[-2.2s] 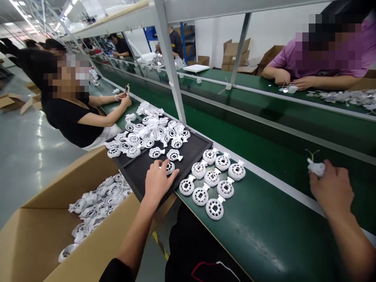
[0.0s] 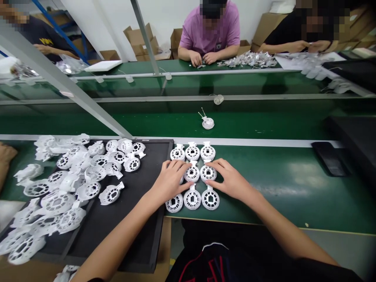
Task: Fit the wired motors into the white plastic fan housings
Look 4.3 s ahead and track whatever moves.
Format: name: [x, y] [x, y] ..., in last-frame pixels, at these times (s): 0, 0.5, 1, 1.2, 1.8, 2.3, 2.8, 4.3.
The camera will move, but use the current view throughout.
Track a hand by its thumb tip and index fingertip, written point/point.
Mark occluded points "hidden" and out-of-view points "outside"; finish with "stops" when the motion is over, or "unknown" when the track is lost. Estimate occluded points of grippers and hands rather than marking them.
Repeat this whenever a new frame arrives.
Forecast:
white plastic fan housing: [110, 194] [110, 194] [110, 194] [110, 194] [110, 194] [110, 194] hidden [262, 204]
small wired motor: [219, 99] [219, 99] [245, 126] [251, 132] [285, 159] [283, 162] [281, 164] [270, 170]
left hand: [192, 181]/[193, 167] [177, 180]/[175, 164] [215, 218]/[217, 205] [254, 201]/[257, 189] [266, 180]/[257, 159] [269, 181]/[262, 169] [270, 182]/[265, 168] [267, 201]/[257, 197]
right hand: [208, 181]/[204, 165] [216, 131]/[215, 122] unknown

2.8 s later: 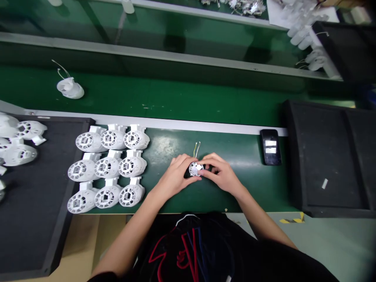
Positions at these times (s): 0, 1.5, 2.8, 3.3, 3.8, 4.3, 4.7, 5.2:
white plastic fan housing: hidden [191, 196] [196, 165] [195, 151] [165, 86] [75, 77] stops
small wired motor: hidden hidden [195, 44] [195, 44] [195, 44] [194, 72] [197, 157] [201, 163]
left hand: [200, 178]/[199, 162] [170, 211]/[167, 203] [190, 179]/[193, 162] [196, 157]/[198, 148] [169, 88]/[170, 82] [176, 132]/[185, 110] [200, 174]/[197, 150] [205, 171]/[196, 157]
right hand: [201, 169]/[197, 161] [187, 214]/[186, 189] [190, 180]/[192, 165] [198, 164]/[194, 151] [185, 73]/[184, 63] [192, 76]/[193, 67] [207, 170]/[192, 162] [219, 170]/[214, 165]

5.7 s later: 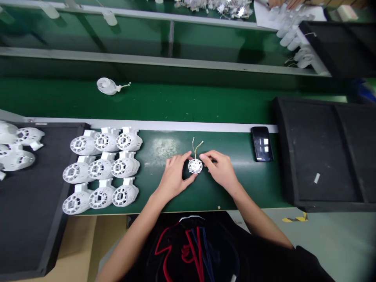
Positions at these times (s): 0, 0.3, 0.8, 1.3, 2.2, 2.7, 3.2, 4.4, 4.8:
small wired motor: [195, 165] [199, 168] [201, 169] [199, 169] [201, 171] hidden hidden [203, 158] [201, 159]
white plastic fan housing: hidden hidden hidden hidden hidden hidden [78, 175] [203, 158] [201, 158]
left hand: [195, 172]/[193, 155] [198, 174]/[195, 161] [197, 174]/[196, 162] [198, 174]/[198, 162] [167, 185]/[168, 165] outside [11, 216]/[24, 206] [196, 163]/[199, 140] [196, 164]/[197, 138]
right hand: [199, 157]/[199, 161] [194, 156]/[198, 162] [194, 154]/[195, 158] [196, 172]/[196, 167] [199, 178]/[200, 174] unknown

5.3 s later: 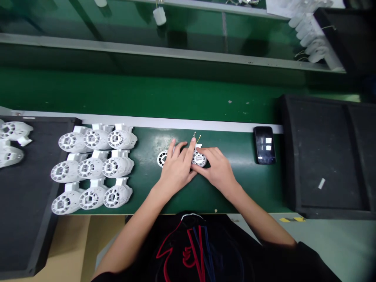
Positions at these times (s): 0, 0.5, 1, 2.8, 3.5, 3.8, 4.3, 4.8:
small wired motor: [199, 158] [199, 154] [183, 134] hidden hidden hidden hidden hidden
white plastic fan housing: [199, 157] [200, 149] [185, 131] outside stops
white plastic fan housing: [164, 159] [164, 159] [164, 159] [187, 152] [157, 161] [71, 213] [86, 204] [88, 201]
white plastic fan housing: hidden hidden hidden outside outside [59, 211] [63, 209] [61, 207]
left hand: [195, 165]/[195, 138] [195, 151]/[198, 143] [181, 135]/[179, 125] outside outside [55, 225]/[49, 205] [59, 223]/[52, 204] outside
right hand: [193, 163]/[196, 150] [192, 163]/[196, 145] [184, 144]/[185, 122] [177, 157]/[189, 139] [140, 173]/[154, 150] [59, 230]/[60, 207] [73, 218]/[74, 200] [61, 230]/[62, 204]

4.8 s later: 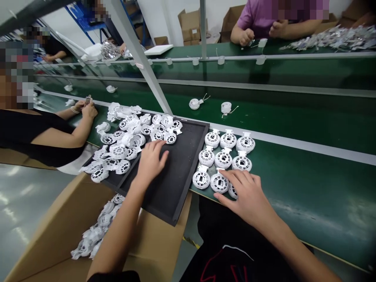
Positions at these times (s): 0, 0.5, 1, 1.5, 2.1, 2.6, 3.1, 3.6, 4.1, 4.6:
white plastic fan housing: hidden [209, 158] [349, 178] [367, 175] [367, 175] [367, 175] [341, 197] [303, 211] [300, 209] [302, 211]
small wired motor: [226, 107] [226, 107] [217, 102] [331, 190] [325, 221] [317, 215] [313, 216] [321, 220] [317, 217] [321, 223]
left hand: [170, 153]/[170, 143] [197, 156]/[200, 156] [233, 88]/[229, 86] [305, 186]/[301, 170] [310, 223]/[303, 197] [306, 224]/[302, 203] [296, 217]/[297, 193] [294, 218]/[291, 188] [290, 217]/[292, 188] [306, 217]/[300, 202]
right hand: [218, 192]/[219, 173] [228, 186]/[228, 168] [332, 174]/[346, 167] [351, 213]/[350, 193] [319, 215]/[309, 208] [352, 201]/[340, 186] [345, 206]/[332, 184] [307, 227]/[302, 201] [304, 225]/[298, 199] [305, 226]/[299, 204]

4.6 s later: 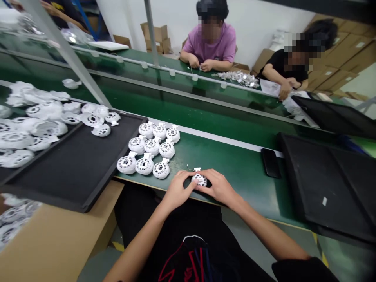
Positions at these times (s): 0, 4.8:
white plastic fan housing: [199, 180] [150, 104]
left hand: [199, 182]/[199, 174] outside
right hand: [198, 189]/[196, 174] outside

